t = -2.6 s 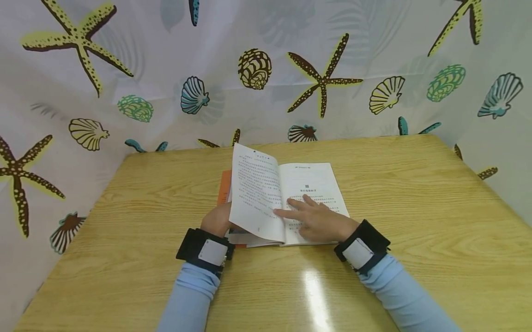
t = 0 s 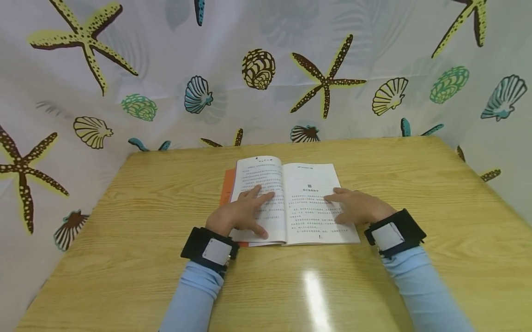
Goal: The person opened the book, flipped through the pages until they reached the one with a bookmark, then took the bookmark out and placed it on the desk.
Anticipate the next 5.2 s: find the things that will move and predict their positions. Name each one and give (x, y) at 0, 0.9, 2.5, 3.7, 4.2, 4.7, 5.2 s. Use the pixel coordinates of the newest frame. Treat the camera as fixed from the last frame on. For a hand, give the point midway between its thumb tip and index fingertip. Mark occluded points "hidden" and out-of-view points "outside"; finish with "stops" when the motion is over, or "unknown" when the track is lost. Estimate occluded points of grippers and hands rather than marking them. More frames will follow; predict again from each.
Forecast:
right hand: (326, 208) (337, 197) (336, 177) (292, 211) stops

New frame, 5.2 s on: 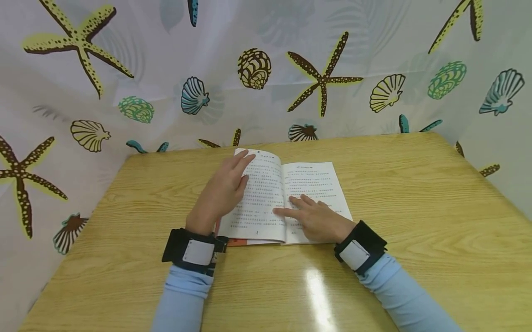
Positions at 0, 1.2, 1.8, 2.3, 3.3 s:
left hand: (254, 166) (267, 213) stops
right hand: (291, 212) (299, 206) (335, 200) (333, 188) (338, 189)

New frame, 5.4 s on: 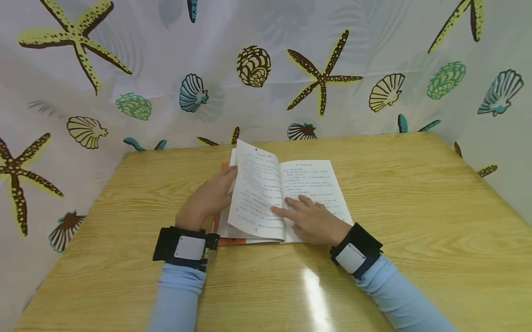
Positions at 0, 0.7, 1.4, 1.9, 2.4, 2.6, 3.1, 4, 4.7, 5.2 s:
left hand: (246, 176) (260, 179) (269, 208) stops
right hand: (285, 212) (283, 213) (284, 214) (299, 207) (333, 197) (332, 194) (334, 184) (319, 176) (281, 211) (280, 216)

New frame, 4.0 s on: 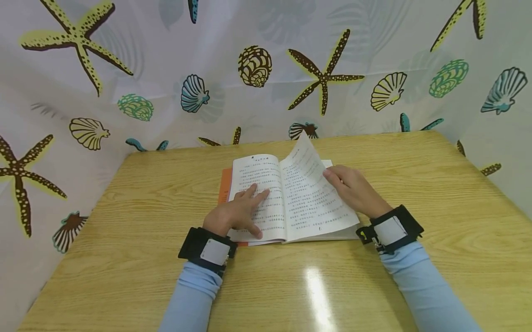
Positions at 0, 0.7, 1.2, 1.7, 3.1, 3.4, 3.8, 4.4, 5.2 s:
tan bookmark with pink tassel: hidden (293, 187) (293, 187) (293, 187) (293, 187) (293, 187) (294, 198) (294, 198) (340, 192)
right hand: (320, 176) (283, 211) (282, 217) (284, 214) (285, 215) (287, 210) (307, 200) (305, 204) (349, 200)

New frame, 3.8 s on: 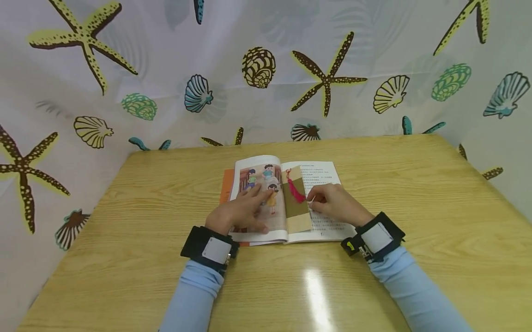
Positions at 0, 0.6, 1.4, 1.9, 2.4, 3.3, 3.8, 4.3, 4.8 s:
tan bookmark with pink tassel: (296, 198) (296, 199) (343, 193) (365, 193) (385, 193) (387, 193) stops
right hand: (309, 201) (307, 205) (351, 201) (373, 200) (391, 200) unknown

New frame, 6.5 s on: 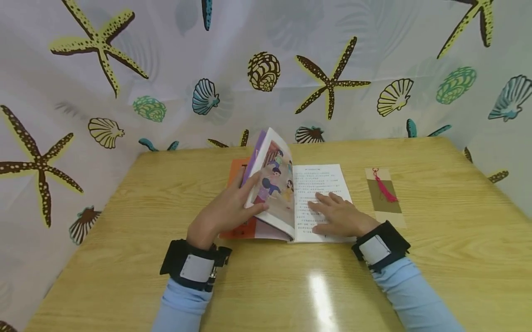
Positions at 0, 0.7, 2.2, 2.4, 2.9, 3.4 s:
orange-covered paperback book: (293, 198) (296, 199) (319, 202) stops
tan bookmark with pink tassel: (385, 196) (385, 196) (385, 196) (385, 196) (382, 185) (378, 191)
left hand: (268, 186) (251, 180) (304, 232) (304, 232) unknown

